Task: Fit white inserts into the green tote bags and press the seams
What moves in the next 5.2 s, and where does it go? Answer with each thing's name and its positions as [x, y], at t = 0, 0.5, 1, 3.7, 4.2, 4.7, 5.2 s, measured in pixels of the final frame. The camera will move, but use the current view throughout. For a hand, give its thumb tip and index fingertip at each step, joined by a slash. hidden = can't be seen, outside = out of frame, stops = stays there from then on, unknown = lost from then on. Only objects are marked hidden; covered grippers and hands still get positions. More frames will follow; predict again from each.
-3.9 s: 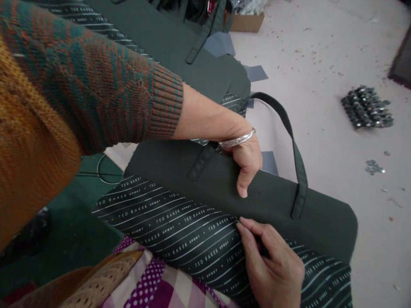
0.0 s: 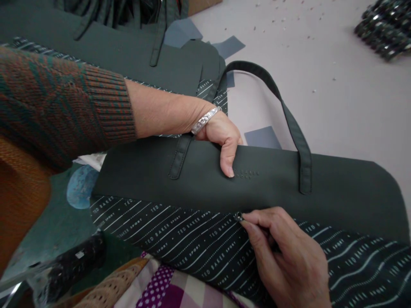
green tote bag panel with white backing: [234, 214] [233, 205] [224, 198] [229, 157] [224, 155] [205, 140] [203, 142]
small metal stud: [239, 216] [232, 205] [230, 198] hidden hidden hidden hidden
small metal washer: hidden hidden hidden hidden [408, 117] outside outside
left hand: [230, 178]/[238, 189] [226, 176]/[240, 183] [217, 173]/[231, 184] [221, 202]/[228, 183] [220, 202]/[227, 183] [215, 195]/[231, 183] [215, 195]/[233, 184]
right hand: [249, 223]/[244, 224] [242, 215]/[238, 212] [236, 199]/[244, 204] unknown

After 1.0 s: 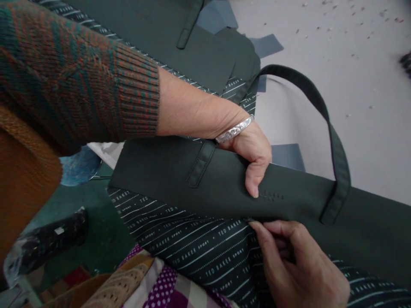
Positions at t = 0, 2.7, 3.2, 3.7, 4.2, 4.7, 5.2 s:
green tote bag panel with white backing: [247, 222] [255, 175] [250, 173] [227, 149] [224, 150] [244, 165] [240, 155]
small metal washer: hidden hidden outside outside outside [384, 159] [256, 164]
left hand: [253, 200]/[254, 207] [238, 224]/[248, 203] [238, 224]/[248, 203] [231, 212]/[249, 202] [229, 211]/[251, 203] [237, 217]/[247, 201] [235, 217]/[242, 203]

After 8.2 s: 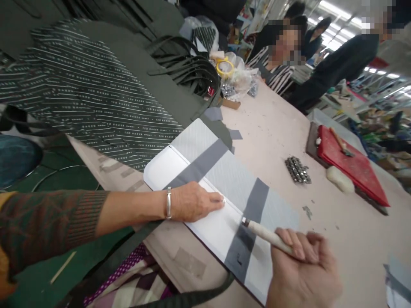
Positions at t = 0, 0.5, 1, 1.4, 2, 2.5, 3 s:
green tote bag panel with white backing: [222, 201] [218, 193] [216, 188] [218, 193] [213, 188] [209, 188] [215, 193]
white-handled hand tool: [273, 238] [256, 220] [255, 220] [252, 213] [229, 200] [218, 183] [254, 194]
left hand: [210, 209]/[221, 206] [212, 208]/[219, 206] [211, 207]/[218, 210] [210, 210]/[218, 209] [211, 207]/[215, 207] [214, 204]/[210, 206] [209, 204]/[211, 203]
right hand: [319, 239]/[322, 245] [280, 214]/[282, 214] [282, 217]/[282, 217] [290, 203]/[284, 200] [246, 174]/[238, 179] [208, 151]/[205, 159] [261, 163]/[254, 168]

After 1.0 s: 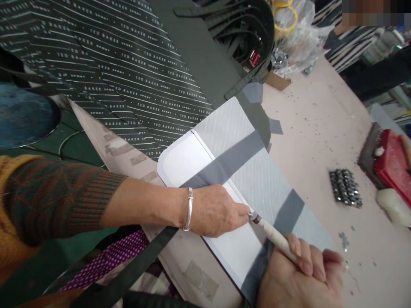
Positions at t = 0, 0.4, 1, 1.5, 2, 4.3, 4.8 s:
white-handled hand tool: [280, 240] [285, 238] [268, 228] [257, 201] [318, 238] outside outside
left hand: [234, 221]/[241, 224] [233, 223]/[241, 222] [235, 221]/[238, 220] [240, 219]/[233, 219] [233, 216]/[234, 215] unknown
right hand: [334, 262]/[336, 265] [374, 265]/[368, 260] [335, 222]/[310, 221] [256, 156]/[244, 164] [387, 218]/[364, 221] unknown

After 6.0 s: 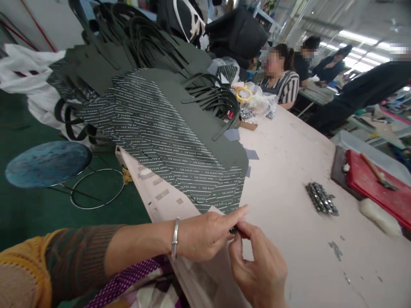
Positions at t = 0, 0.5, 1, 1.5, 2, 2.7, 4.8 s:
green tote bag panel with white backing: [180, 141] [180, 141] [197, 168] [201, 183] [193, 189] [217, 255] hidden
small metal stud: [233, 229] [197, 159] hidden hidden hidden [224, 255] hidden
left hand: [231, 240]/[249, 208] [190, 165]/[194, 163] [194, 147]/[201, 137] [208, 163]/[215, 148] [214, 167]/[212, 155] [227, 233]/[225, 229] unknown
right hand: [240, 235]/[235, 226] [203, 161]/[199, 162] [209, 207]/[204, 214] unknown

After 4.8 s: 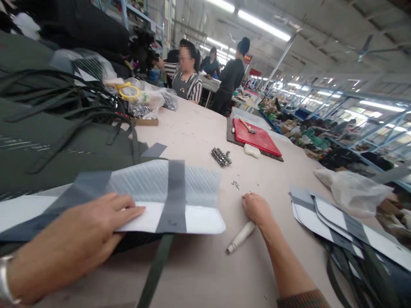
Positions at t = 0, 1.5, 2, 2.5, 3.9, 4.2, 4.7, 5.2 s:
green tote bag panel with white backing: hidden [120, 232] [125, 238] [126, 236] [121, 232] [120, 228] [121, 230] [122, 233]
white-handled hand tool: [243, 234] [243, 234] [232, 228] [218, 219] [158, 214] [150, 213] [116, 221] [87, 212]
right hand: [240, 201]/[243, 201] [140, 221]/[149, 215] unknown

